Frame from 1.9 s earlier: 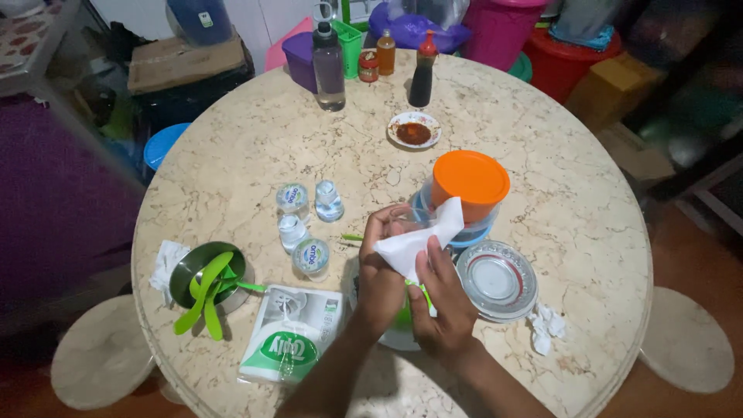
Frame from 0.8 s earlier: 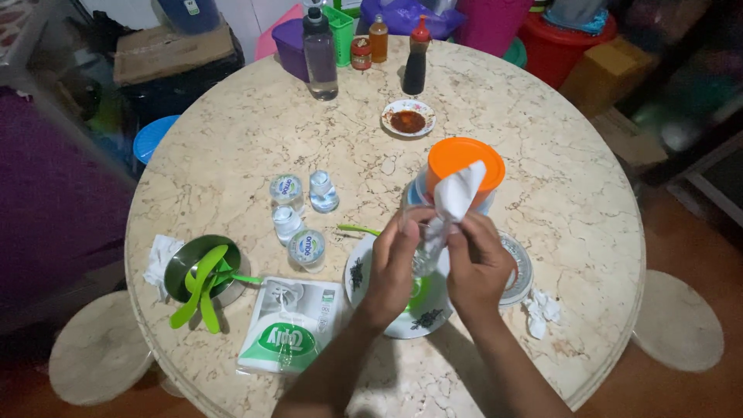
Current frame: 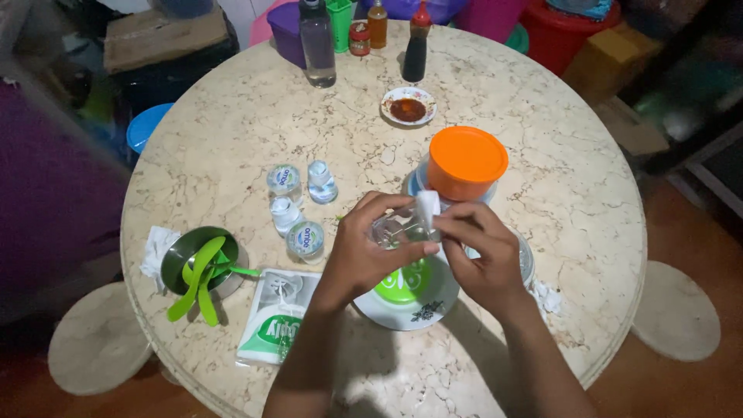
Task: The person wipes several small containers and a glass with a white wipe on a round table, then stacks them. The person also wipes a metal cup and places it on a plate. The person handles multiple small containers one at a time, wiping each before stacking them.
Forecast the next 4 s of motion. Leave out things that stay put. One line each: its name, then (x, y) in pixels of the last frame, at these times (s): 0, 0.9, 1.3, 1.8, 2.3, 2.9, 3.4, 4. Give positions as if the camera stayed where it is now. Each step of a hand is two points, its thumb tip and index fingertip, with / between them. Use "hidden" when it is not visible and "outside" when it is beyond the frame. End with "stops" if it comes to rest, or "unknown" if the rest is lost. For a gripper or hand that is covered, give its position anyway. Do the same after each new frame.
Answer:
white wipe: (428, 209) (412, 230) (417, 236) (430, 260) (436, 241) (440, 230) (441, 230) (446, 227)
small clear glass: (402, 228) (397, 230) (392, 232) (407, 234) (419, 232) (424, 228) (425, 228) (430, 227)
left hand: (435, 253)/(414, 205) (417, 231)/(418, 212) (415, 235)/(420, 217) (418, 232)/(426, 218) (422, 226)/(432, 219) (421, 229)/(430, 210) (423, 237)/(426, 222) (430, 254)/(426, 210)
right hand: (448, 225)/(434, 224) (432, 260)/(408, 248) (453, 265)/(429, 249) (433, 264)/(425, 246) (442, 253)/(444, 241) (445, 238)/(449, 226) (448, 237)/(451, 227) (455, 236)/(459, 227)

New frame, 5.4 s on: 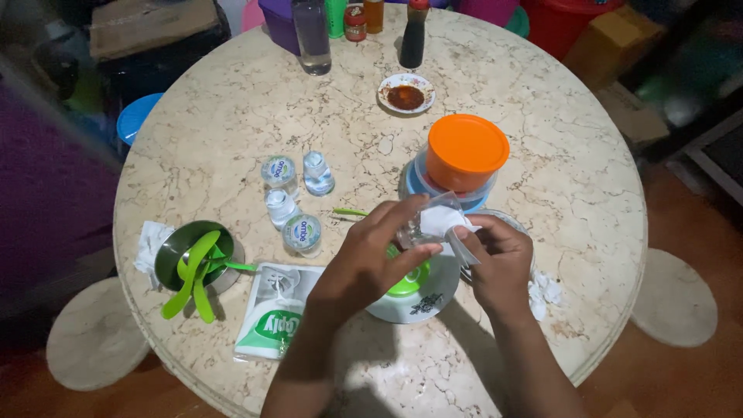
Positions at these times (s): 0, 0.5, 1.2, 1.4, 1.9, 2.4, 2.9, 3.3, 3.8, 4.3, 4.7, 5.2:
white wipe: (443, 222) (444, 218) (444, 217) (445, 226) (428, 247) (420, 255) (491, 204) (453, 218) (458, 240) (442, 213) (464, 205) (447, 198)
small clear glass: (430, 224) (434, 223) (431, 221) (427, 221) (425, 227) (423, 233) (423, 229) (423, 218) (411, 217) (412, 217) (414, 212) (402, 219)
left hand: (434, 244)/(430, 195) (438, 242)/(426, 199) (439, 244)/(426, 198) (431, 222)/(428, 211) (413, 213)/(419, 219) (404, 210)/(419, 225) (436, 241)/(432, 204) (423, 226)/(425, 178) (426, 224)/(420, 198) (415, 212)/(413, 174) (425, 218)/(414, 185) (408, 214)/(412, 188)
right hand: (454, 225)/(454, 220) (457, 220)/(458, 217) (458, 217)/(456, 213) (450, 230)/(452, 220) (435, 251)/(441, 237) (426, 265)/(425, 260) (498, 232)/(500, 222) (453, 233)/(449, 225) (446, 243)/(449, 261) (441, 227)/(438, 233) (451, 225)/(450, 232) (433, 227)/(431, 218)

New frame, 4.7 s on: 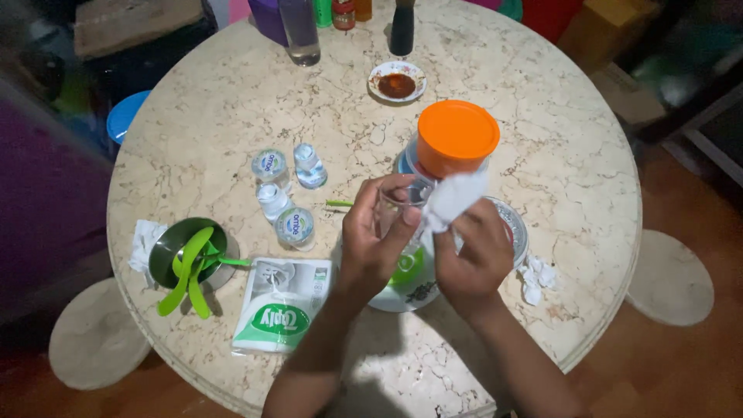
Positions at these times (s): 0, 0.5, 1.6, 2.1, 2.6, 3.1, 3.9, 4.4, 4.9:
white wipe: (453, 199) (436, 192) (412, 192) (403, 228) (421, 237) (444, 241) (480, 194) (399, 229) (423, 233)
small clear glass: (404, 207) (392, 214) (385, 224) (400, 221) (410, 239) (409, 237) (413, 227) (396, 225) (435, 228)
left hand: (414, 212)/(403, 180) (397, 209)/(401, 183) (393, 218)/(386, 183) (444, 240)/(390, 188) (426, 267)/(418, 218) (429, 262)/(417, 219) (445, 253)/(424, 208) (403, 223)/(402, 190) (456, 255)/(434, 197)
right hand: (441, 219)/(440, 226) (423, 221)/(421, 212) (412, 230)/(403, 209) (420, 245)/(408, 228) (428, 248)/(413, 241) (459, 239)/(443, 221) (495, 208)/(491, 189) (413, 231)/(406, 211) (429, 240)/(424, 225)

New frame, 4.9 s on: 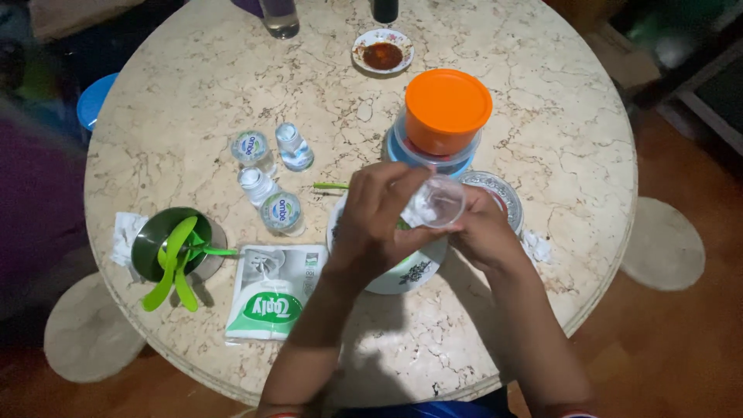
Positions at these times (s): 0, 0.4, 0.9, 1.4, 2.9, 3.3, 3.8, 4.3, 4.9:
white wipe: (420, 209) (440, 208) (514, 170) (526, 229) (528, 234) (558, 205) (497, 200) (462, 216) (410, 213)
small clear glass: (433, 203) (440, 194) (433, 201) (494, 205) (498, 204) (480, 209) stops
left hand: (456, 233)/(430, 170) (456, 221)/(448, 177) (449, 224)/(432, 172) (499, 213)/(489, 174) (503, 217)/(495, 176) (456, 208)/(452, 163) (415, 212)/(393, 178) (327, 225)/(291, 175) (289, 229)/(257, 204)
right hand: (427, 216)/(421, 200) (448, 195)/(438, 186) (534, 192)/(535, 173) (540, 189)/(535, 183) (537, 206)/(541, 198) (590, 199)/(572, 173) (500, 219)/(507, 193) (475, 218)/(476, 203) (428, 226)/(426, 210)

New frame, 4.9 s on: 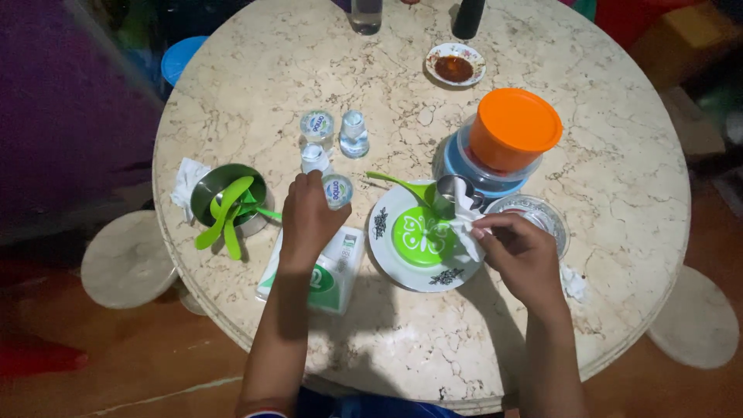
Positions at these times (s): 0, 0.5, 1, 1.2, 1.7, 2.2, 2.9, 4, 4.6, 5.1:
white wipe: (464, 217) (451, 204) (445, 179) (411, 210) (403, 219) (419, 209) (424, 216) (397, 241) (431, 236) (432, 204)
sealed Ombe water cup: (334, 193) (388, 196) (428, 219) (429, 205) (395, 198) (389, 203) (387, 212) (382, 220) (422, 211) (384, 215)
left hand: (344, 207)/(320, 178) (392, 222)/(379, 163) (433, 234)/(432, 185) (437, 233)/(419, 174) (392, 188)/(384, 162) (412, 199)/(383, 167) (409, 202)/(396, 178) (379, 217)/(387, 190) (415, 217)/(409, 186) (405, 214)/(398, 195)
right hand: (479, 233)/(481, 217) (458, 219)/(461, 199) (446, 206)/(441, 190) (424, 236)/(420, 228) (401, 252)/(395, 238) (403, 247)/(401, 230) (401, 249)/(401, 228) (415, 233)/(398, 225) (411, 245)/(425, 222) (428, 242)/(426, 219)

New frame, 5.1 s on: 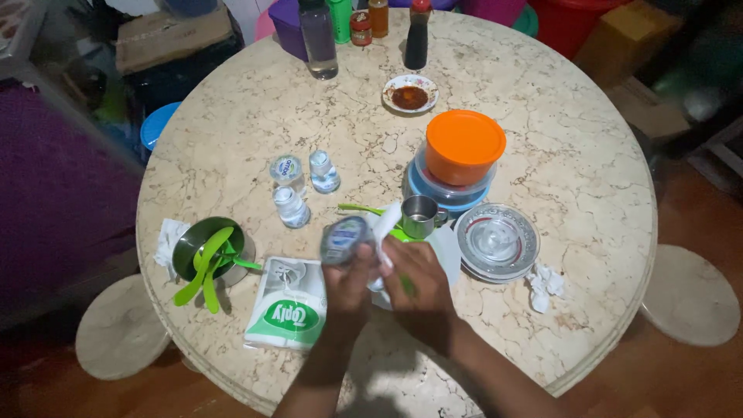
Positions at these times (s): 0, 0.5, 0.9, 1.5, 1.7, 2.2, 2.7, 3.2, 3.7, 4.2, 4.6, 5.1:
white wipe: (384, 232) (401, 222) (371, 229) (369, 236) (363, 268) (391, 249) (368, 258) (370, 250) (368, 250) (368, 250) (374, 250) (379, 256)
sealed Ombe water cup: (351, 247) (367, 245) (378, 264) (380, 268) (375, 247) (327, 225) (357, 165) (375, 172) (382, 179) stops
left hand: (363, 245)/(358, 226) (400, 263)/(362, 215) (398, 269)/(387, 236) (400, 269)/(393, 241) (394, 267)/(377, 232) (364, 235)/(315, 203) (377, 180)/(349, 144) (391, 185)/(370, 156) (396, 192)/(376, 168) (398, 192)/(380, 169) (376, 187)/(351, 150) (310, 171)/(313, 166)
right hand: (387, 269)/(381, 247) (407, 256)/(397, 239) (385, 260)/(371, 235) (383, 265)/(371, 236) (375, 289)/(366, 266) (411, 271)/(397, 255) (389, 267)/(372, 256) (386, 265)/(376, 252) (389, 269)/(378, 254) (387, 268)/(378, 253) (390, 268)/(381, 252) (395, 264)/(383, 252)

